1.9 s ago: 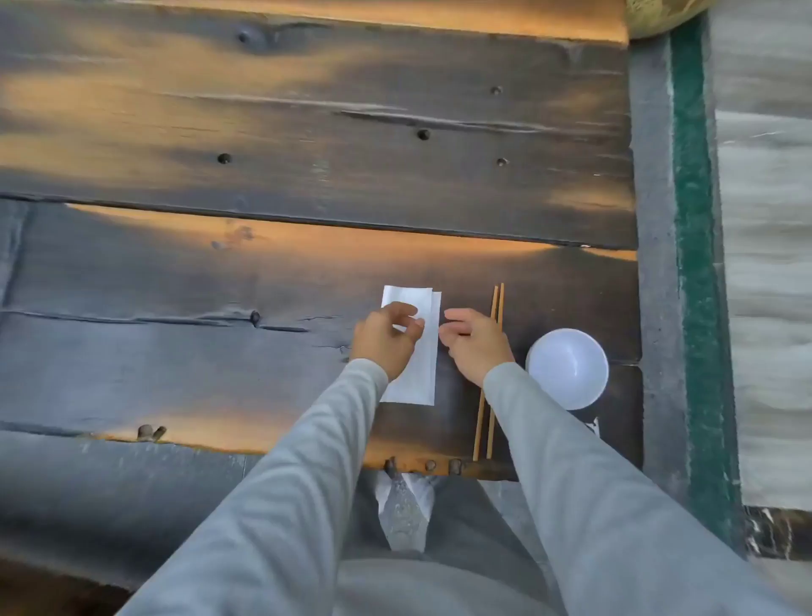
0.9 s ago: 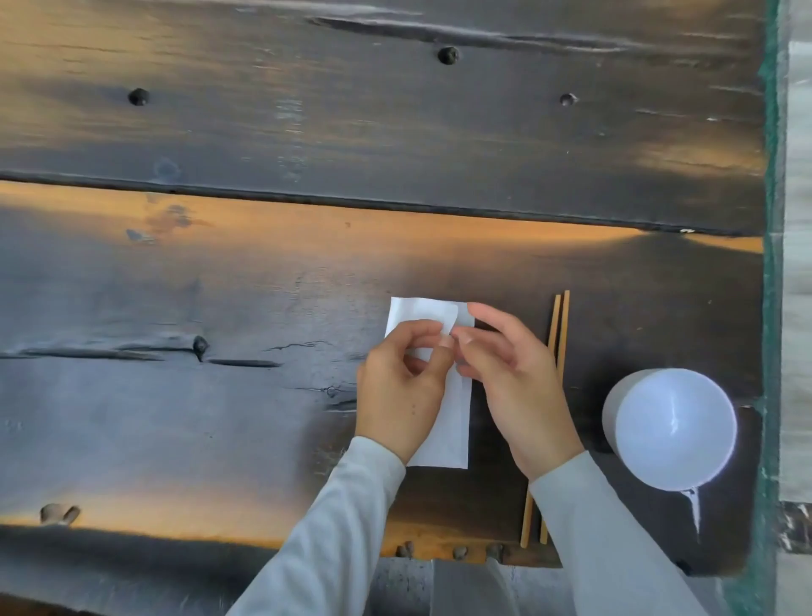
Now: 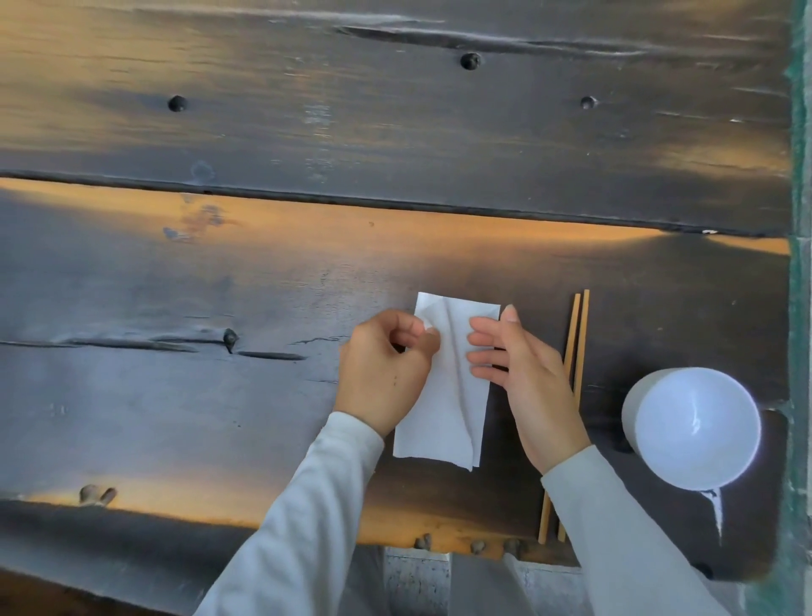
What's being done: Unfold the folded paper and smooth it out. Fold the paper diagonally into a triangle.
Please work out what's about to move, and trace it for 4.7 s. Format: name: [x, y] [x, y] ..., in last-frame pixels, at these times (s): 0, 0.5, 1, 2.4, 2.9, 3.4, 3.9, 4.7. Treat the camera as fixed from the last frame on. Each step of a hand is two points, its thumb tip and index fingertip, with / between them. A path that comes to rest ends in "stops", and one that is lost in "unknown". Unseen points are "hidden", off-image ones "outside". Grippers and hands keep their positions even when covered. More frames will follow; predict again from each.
white paper napkin: [447, 378] [435, 382] [405, 375] [420, 341] [417, 331] [419, 323] stops
left hand: [434, 330]/[430, 338] [385, 329]/[380, 339] [325, 307]/[320, 313] [421, 363]/[422, 300] [430, 354]/[409, 293] [428, 347]/[406, 279] [417, 345]/[399, 276] [394, 352]/[368, 282]
right hand: [509, 309]/[470, 320] [495, 312]/[464, 324] [480, 325]/[467, 321] [395, 348]/[419, 291] [407, 345]/[438, 291] [417, 327]/[450, 271] [403, 333]/[442, 272] [396, 339]/[446, 271]

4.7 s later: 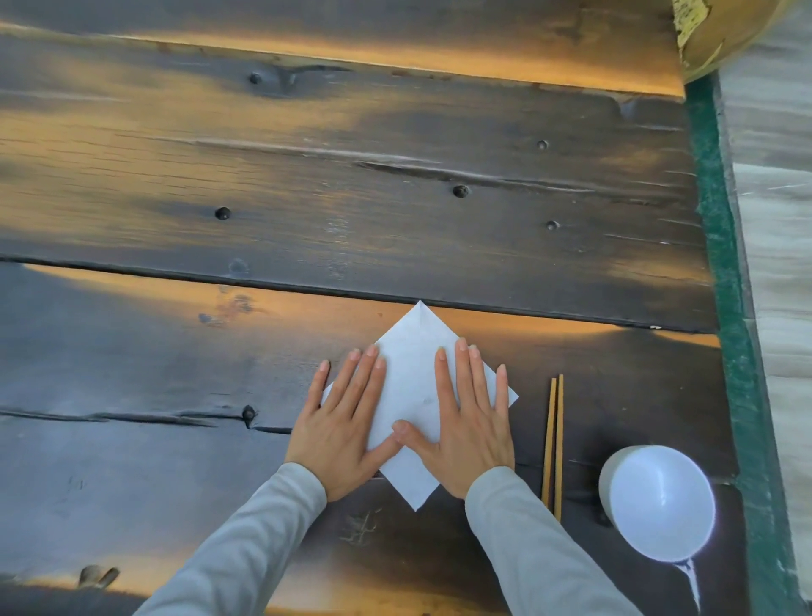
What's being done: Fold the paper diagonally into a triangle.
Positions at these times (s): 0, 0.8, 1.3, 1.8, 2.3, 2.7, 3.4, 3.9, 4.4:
left hand: [397, 429]/[375, 364] [391, 469]/[391, 408] [390, 474]/[396, 415] [391, 457]/[403, 439] [393, 408]/[378, 425] [379, 385]/[364, 404] [366, 379]/[360, 389] [365, 377]/[358, 390] [360, 375]/[351, 362]
right hand: [399, 417]/[442, 355] [426, 475]/[431, 452] [424, 503]/[428, 487] [419, 461]/[425, 466] [445, 416]/[442, 410] [453, 392]/[454, 403] [454, 394]/[460, 397] stops

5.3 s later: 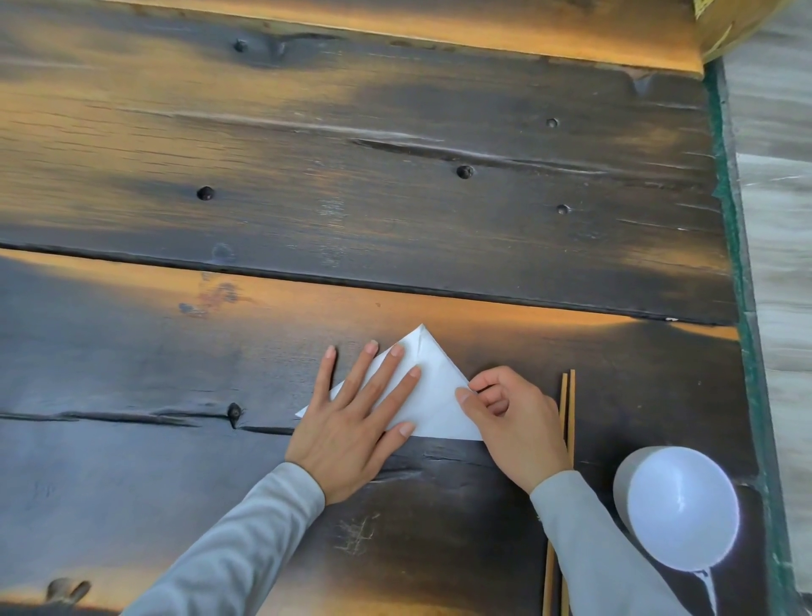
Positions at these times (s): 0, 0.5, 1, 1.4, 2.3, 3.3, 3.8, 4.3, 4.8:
left hand: [402, 421]/[407, 369] [406, 425]/[417, 374] [404, 425]/[413, 372] [407, 424]/[414, 374] [406, 425]/[415, 375] [408, 459]/[406, 399] [405, 459]/[404, 399] [380, 443]/[351, 387] [378, 442]/[353, 391]
right hand: [461, 388]/[469, 392] [465, 385]/[474, 392] [468, 383]/[480, 389] [471, 385]/[483, 391] [433, 457]/[493, 408] [443, 454]/[497, 408] [384, 448]/[431, 382] [423, 445]/[474, 383] [388, 379]/[434, 318]

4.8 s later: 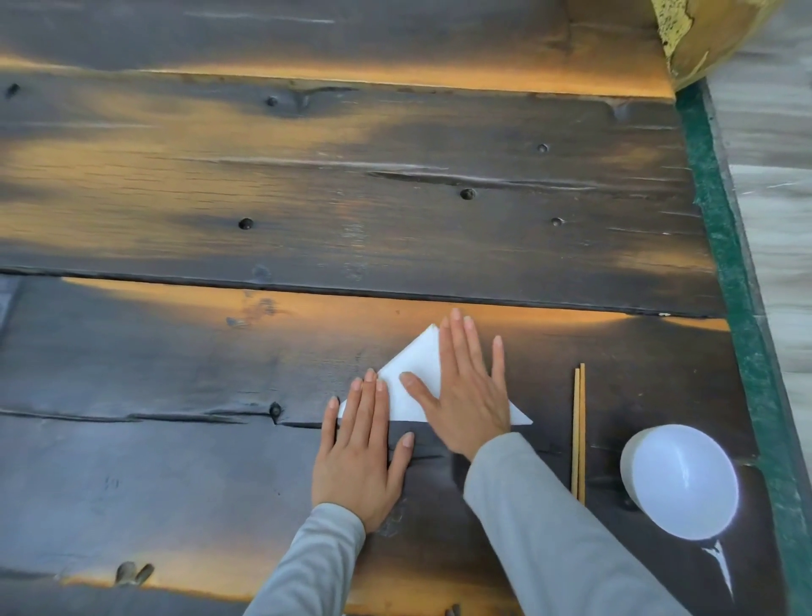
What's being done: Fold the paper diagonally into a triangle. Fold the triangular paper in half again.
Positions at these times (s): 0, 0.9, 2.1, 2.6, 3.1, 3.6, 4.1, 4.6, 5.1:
white paper napkin: [431, 385] [432, 384] [424, 390] [442, 398] [440, 402] [438, 398] [438, 392] stops
left hand: [403, 432]/[378, 389] [419, 419]/[411, 376] [435, 444]/[436, 416] [444, 455]/[453, 445] [440, 431]/[426, 448] [422, 382]/[423, 386] [417, 363]/[415, 364] [421, 335]/[420, 346] [416, 339]/[415, 345]
right hand: [409, 373]/[447, 321] [425, 418]/[460, 366] [475, 402]/[482, 428] [479, 427]/[475, 453] [471, 443]/[469, 404] [470, 421]/[474, 389] [497, 412]/[501, 385] stops

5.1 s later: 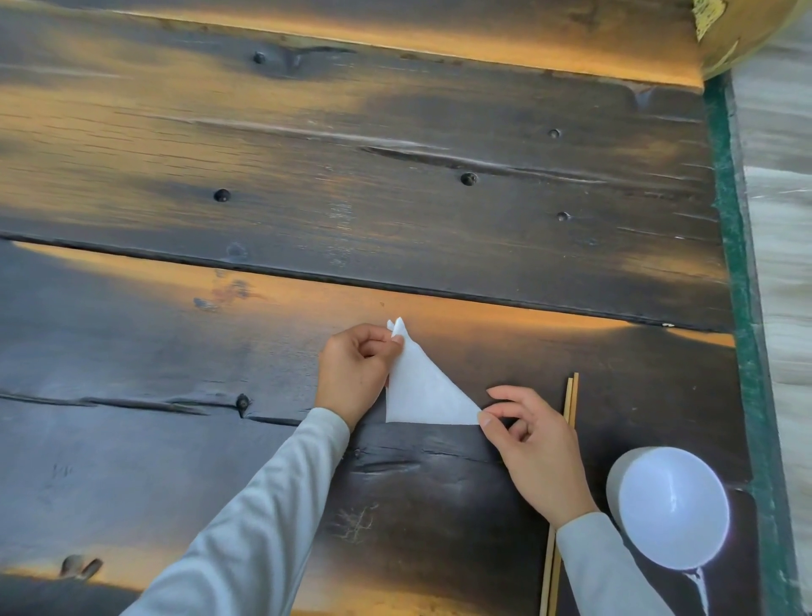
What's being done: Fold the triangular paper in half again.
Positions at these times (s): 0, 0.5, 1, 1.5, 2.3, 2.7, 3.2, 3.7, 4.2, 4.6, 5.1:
left hand: [400, 336]/[398, 343] [391, 331]/[388, 351] [390, 327]/[385, 350] [386, 330]/[383, 349] [390, 331]/[392, 328] [407, 389]/[385, 332] [397, 419]/[394, 322] [403, 415]/[395, 318] [396, 410]/[401, 319] [394, 422]/[397, 318] [398, 422]/[393, 316]

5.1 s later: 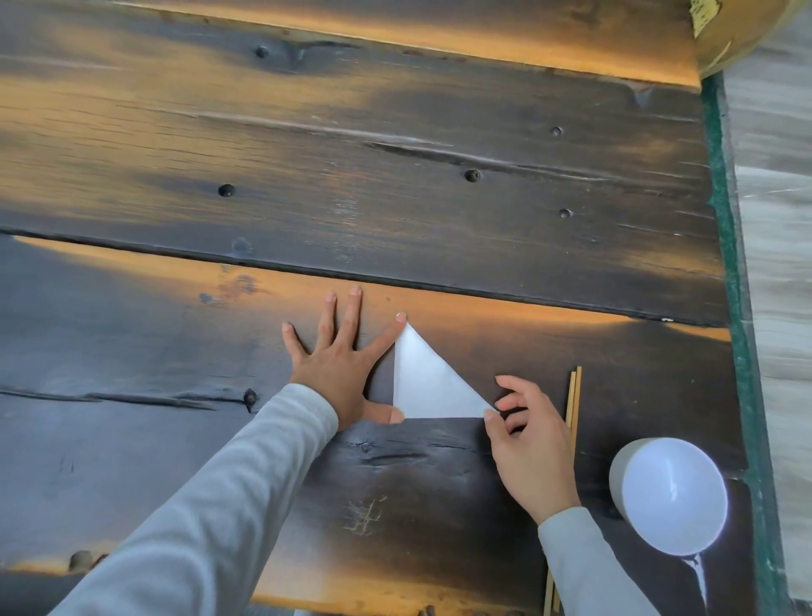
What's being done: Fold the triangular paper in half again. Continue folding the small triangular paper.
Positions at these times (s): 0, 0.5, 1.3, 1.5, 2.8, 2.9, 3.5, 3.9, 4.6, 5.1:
white paper napkin: [429, 385] [432, 384] [432, 385] [430, 385] [436, 386] [438, 386] [472, 406] [479, 428] [479, 428] [472, 414]
left hand: [405, 416]/[400, 311] [404, 412]/[400, 312] [400, 404]/[400, 311] [405, 417]/[400, 312] [394, 413]/[383, 353] [396, 445]/[413, 390] [431, 478]/[467, 434] [438, 486]/[468, 448] [443, 482]/[465, 444] [454, 454]/[456, 416]
right hand: [486, 413]/[497, 382] [369, 422]/[408, 357] [346, 437]/[390, 367] [434, 432]/[476, 373] [439, 430]/[479, 373] [459, 429]/[490, 375] [462, 536]/[476, 469] [478, 498]/[493, 467] [488, 459]/[492, 472] [486, 446]/[493, 433]

